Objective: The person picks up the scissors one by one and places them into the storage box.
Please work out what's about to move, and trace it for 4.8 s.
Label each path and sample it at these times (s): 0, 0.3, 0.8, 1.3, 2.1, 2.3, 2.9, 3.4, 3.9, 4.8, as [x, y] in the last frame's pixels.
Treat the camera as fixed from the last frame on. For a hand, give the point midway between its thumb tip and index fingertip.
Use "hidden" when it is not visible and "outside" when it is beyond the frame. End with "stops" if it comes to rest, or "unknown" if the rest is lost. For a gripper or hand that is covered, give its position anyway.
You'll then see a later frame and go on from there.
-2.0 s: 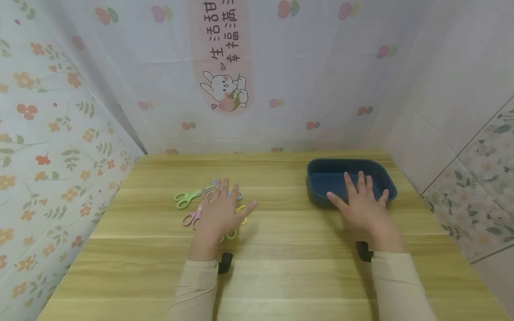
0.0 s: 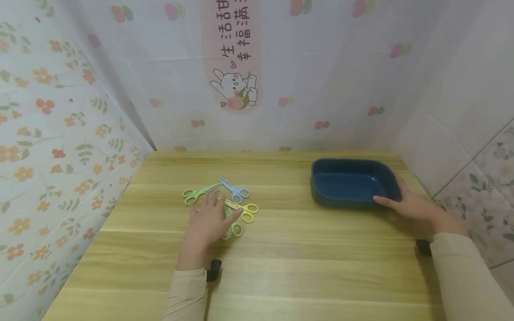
dark blue storage box: [356, 183] [350, 183] [338, 184] [334, 186] stops
left hand: [235, 203] [229, 205] [218, 205] [212, 207] [213, 216] [209, 217] [202, 226] [202, 227] [203, 228] [200, 206]
right hand: [392, 184] [384, 185] [372, 186] [368, 188] stops

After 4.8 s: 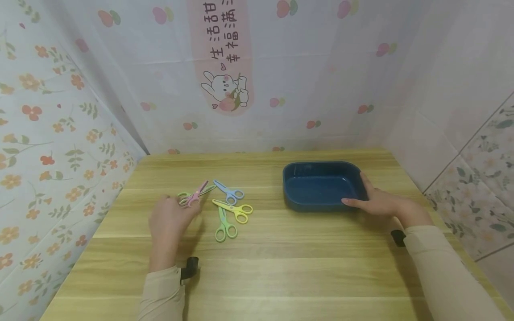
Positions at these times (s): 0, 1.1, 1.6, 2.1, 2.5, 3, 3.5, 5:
pink scissors: [194, 196] [281, 163] [299, 174] [305, 183] [306, 185] [312, 183] [310, 181] [303, 184]
left hand: [193, 208] [279, 173] [300, 186] [306, 197] [308, 197] [308, 187] [304, 183] [246, 152]

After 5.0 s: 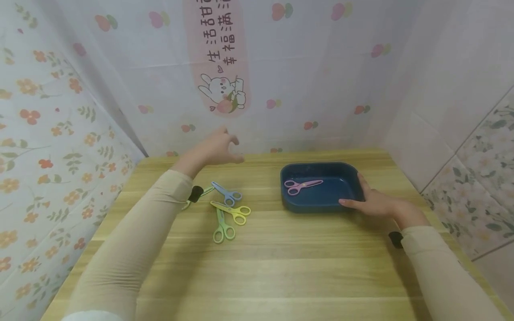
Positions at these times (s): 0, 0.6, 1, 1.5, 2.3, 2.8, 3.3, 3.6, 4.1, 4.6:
light green scissors: [205, 192] [205, 192] [191, 197] [193, 196] [187, 182] [205, 167] [235, 161] [257, 157] [287, 156] [302, 172]
left hand: [243, 153] [190, 193] [188, 203] [185, 206] [183, 187] [199, 174] [229, 167] [254, 161] [283, 162] [299, 176]

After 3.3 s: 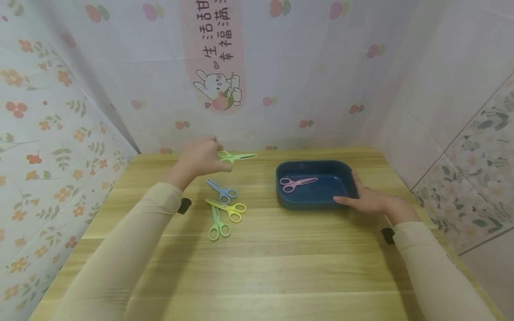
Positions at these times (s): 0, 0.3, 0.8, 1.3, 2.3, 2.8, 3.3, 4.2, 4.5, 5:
light green scissors: [234, 158] [256, 154] [285, 153] [299, 169] [307, 192] [308, 194] [304, 195] [303, 193] stops
left hand: [225, 164] [250, 158] [279, 159] [295, 174] [304, 194] [302, 196] [297, 195] [297, 193] [295, 187] [279, 163]

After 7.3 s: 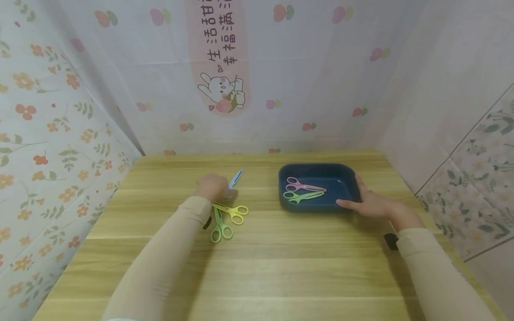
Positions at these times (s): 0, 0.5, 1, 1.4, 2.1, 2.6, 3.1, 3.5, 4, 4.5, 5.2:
light blue scissors: [232, 183] [232, 183] [236, 170] [250, 159] [297, 156] [327, 169] [331, 180] [329, 180] [328, 182] [327, 183] [321, 183]
left hand: [230, 195] [229, 195] [238, 175] [250, 165] [296, 162] [324, 171] [328, 180] [326, 181] [320, 186] [320, 184] [305, 167]

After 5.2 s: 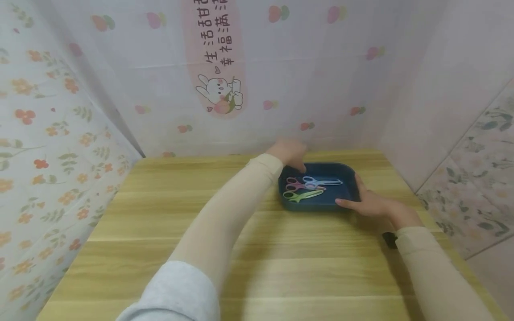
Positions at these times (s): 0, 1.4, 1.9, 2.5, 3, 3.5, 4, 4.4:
yellow scissors: [223, 208] [223, 208] [234, 209] [244, 200] [241, 196] [236, 196] [235, 196] [238, 184]
left hand: [304, 167] [224, 207] [233, 206] [242, 196] [243, 199] [232, 202] [228, 204] [233, 187]

